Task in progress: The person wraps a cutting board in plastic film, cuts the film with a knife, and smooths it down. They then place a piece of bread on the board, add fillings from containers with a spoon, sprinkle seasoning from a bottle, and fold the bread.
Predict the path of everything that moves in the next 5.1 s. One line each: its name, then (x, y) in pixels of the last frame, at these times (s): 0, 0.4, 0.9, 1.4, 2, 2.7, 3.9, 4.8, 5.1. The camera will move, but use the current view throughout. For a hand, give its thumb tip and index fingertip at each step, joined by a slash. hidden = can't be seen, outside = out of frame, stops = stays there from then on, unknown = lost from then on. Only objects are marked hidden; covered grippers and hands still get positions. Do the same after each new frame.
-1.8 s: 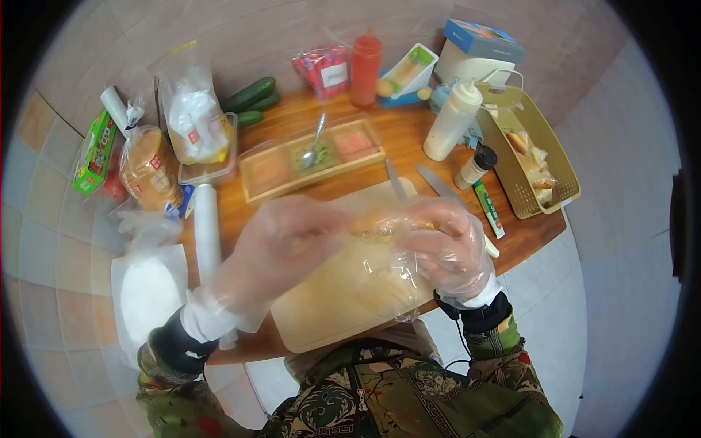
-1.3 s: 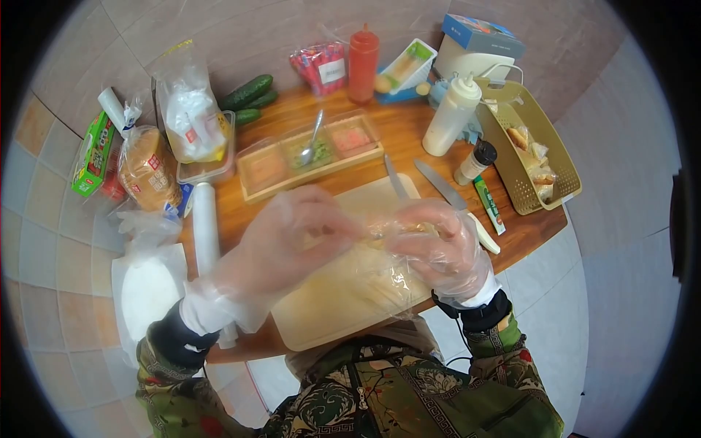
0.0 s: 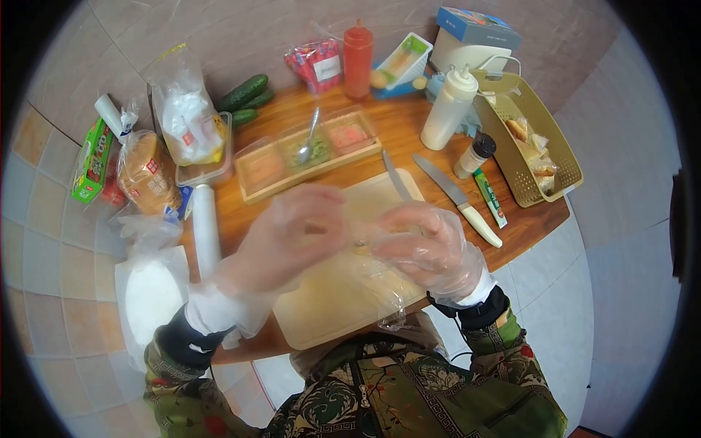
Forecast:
sandwich in clear plastic wrap: (364, 231) (360, 235) (349, 215) (346, 228) (360, 254) (362, 256) (363, 257) (355, 251) (354, 253)
left hand: (344, 247)/(348, 219) (349, 251)/(359, 217) (337, 226)/(354, 206) (346, 236)/(347, 221) (343, 250)/(355, 233) (363, 274)/(368, 245) (388, 276)/(371, 236) (370, 264)/(356, 215) (368, 278)/(355, 207)
right hand: (385, 257)/(381, 249) (379, 261)/(371, 253) (391, 289)/(375, 287) (395, 263)/(392, 249) (401, 198)/(399, 190) (396, 202)/(402, 197) (388, 227)/(383, 222) (388, 236)/(389, 201) (392, 240)/(386, 231)

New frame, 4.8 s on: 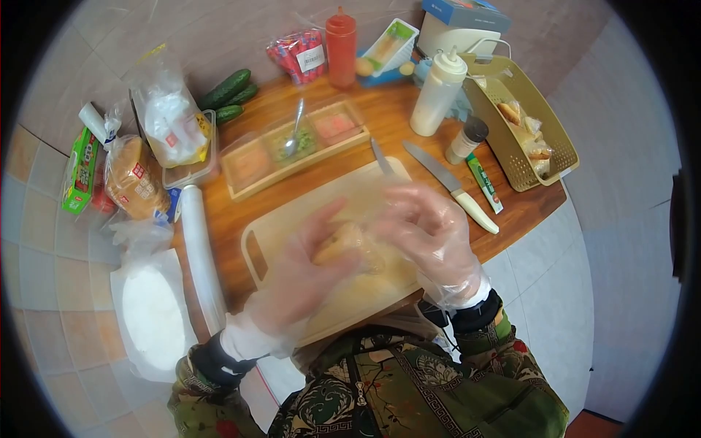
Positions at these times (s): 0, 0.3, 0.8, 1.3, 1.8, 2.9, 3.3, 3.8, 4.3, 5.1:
sandwich in clear plastic wrap: (345, 245) (343, 248) (344, 253) (339, 254) (343, 264) (336, 249) (346, 234) (348, 237) (338, 261) (333, 243)
left hand: (361, 259)/(345, 207) (360, 273)/(342, 199) (356, 283)/(336, 199) (344, 279)/(329, 196) (346, 288)/(341, 207) (345, 276)/(324, 201) (345, 260)/(324, 193) (343, 260)/(329, 196) (345, 286)/(331, 217) (330, 269)/(313, 206)
right hand: (378, 229)/(378, 191) (382, 233)/(376, 223) (370, 231)/(366, 205) (393, 237)/(402, 213) (374, 247)/(369, 205) (387, 232)/(392, 200) (362, 259)/(361, 240) (354, 263)/(378, 205) (371, 242)/(375, 197) (362, 278)/(358, 252)

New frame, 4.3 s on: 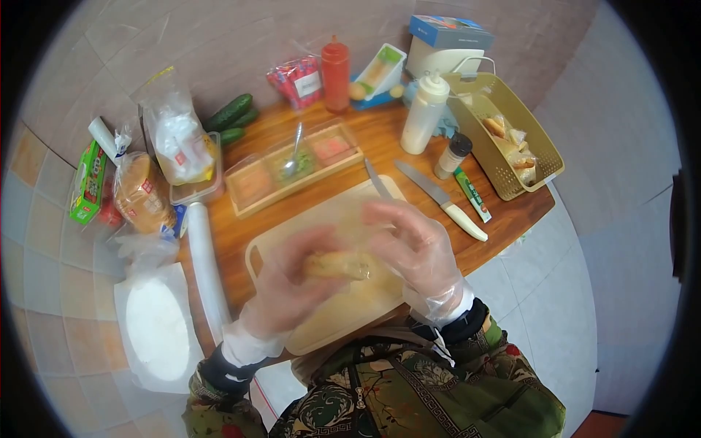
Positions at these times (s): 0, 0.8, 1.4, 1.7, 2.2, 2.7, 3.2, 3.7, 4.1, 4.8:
sandwich in clear plastic wrap: (337, 265) (333, 250) (332, 253) (336, 253) (339, 228) (329, 235) (326, 236) (317, 236) (305, 240) (310, 242)
left hand: (344, 288)/(330, 227) (330, 273)/(314, 218) (333, 277)/(321, 225) (319, 262)/(326, 208) (325, 241)/(319, 201) (308, 225)/(314, 216) (304, 228)/(316, 228) (302, 232)/(310, 249) (280, 235)/(299, 226) (297, 258)/(299, 219)
right hand: (366, 247)/(368, 208) (359, 280)/(354, 255) (366, 258)/(362, 210) (373, 245)/(343, 225) (358, 232)/(353, 205) (350, 235)/(340, 223) (352, 231)/(332, 228) (354, 233)/(329, 233) (316, 252)/(312, 219) (321, 253)/(315, 222)

